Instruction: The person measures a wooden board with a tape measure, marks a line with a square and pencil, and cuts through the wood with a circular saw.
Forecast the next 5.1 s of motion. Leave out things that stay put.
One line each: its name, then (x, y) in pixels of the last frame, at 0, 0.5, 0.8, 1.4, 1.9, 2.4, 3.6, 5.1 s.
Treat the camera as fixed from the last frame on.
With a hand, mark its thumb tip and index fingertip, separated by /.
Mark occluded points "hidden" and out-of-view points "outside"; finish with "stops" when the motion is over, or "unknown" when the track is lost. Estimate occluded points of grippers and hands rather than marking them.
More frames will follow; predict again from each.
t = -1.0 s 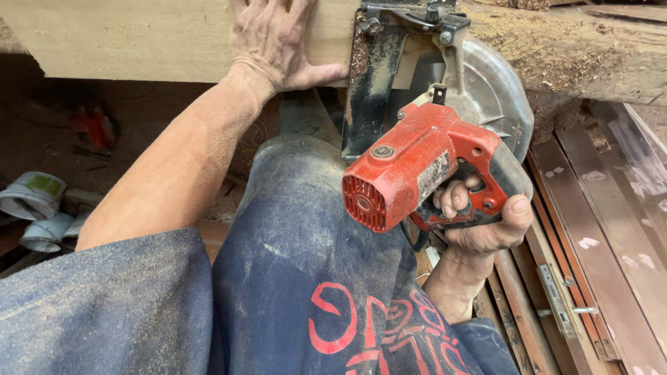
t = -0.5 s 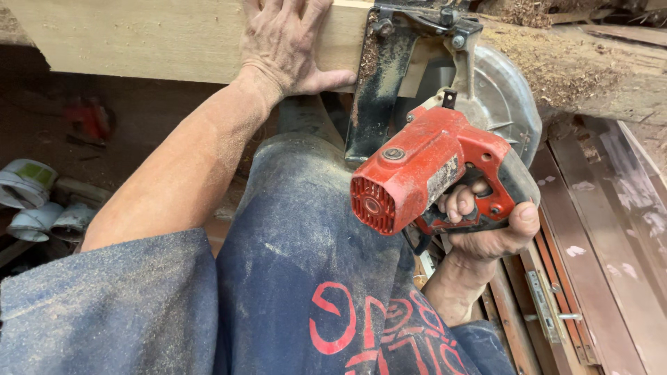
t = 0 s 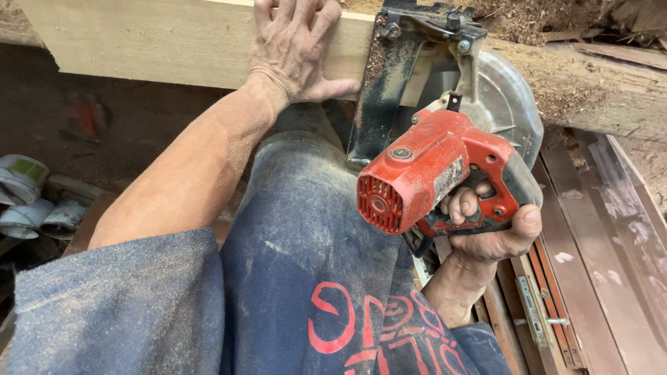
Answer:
red circular saw: (456, 144) (461, 139) (467, 134) (471, 123) (475, 116) (479, 100) outside outside
pale wooden board: (227, 44) (231, 47) (234, 47) (234, 53) (235, 61) (227, 59) (258, 49) outside
left hand: (347, 85)/(329, 10) (350, 90)/(329, 16) (351, 92)/(331, 17) (354, 98)/(331, 20) (352, 101)/(332, 30) (347, 102)/(332, 24) (363, 72)/(325, 20) unknown
right hand: (539, 215)/(482, 200) (550, 212)/(490, 195) (536, 208)/(495, 189) (501, 194)/(504, 179) (508, 181)/(509, 161) (509, 167)/(522, 144) outside (549, 36)/(598, 6)

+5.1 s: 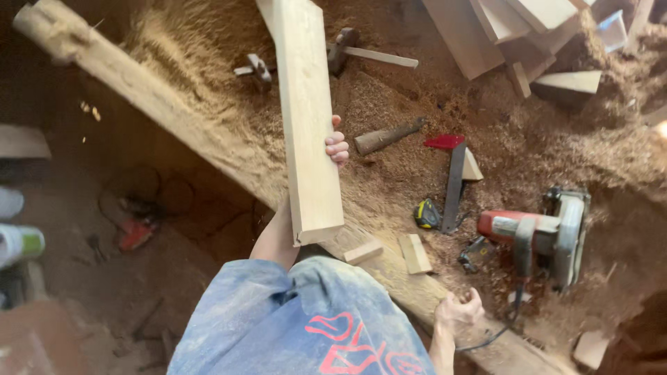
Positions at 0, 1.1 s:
pale wooden board: (310, 120) (347, 29)
left hand: (309, 123)/(336, 119) (374, 230)/(373, 225)
right hand: (454, 293)/(474, 287) (447, 256)/(473, 249)

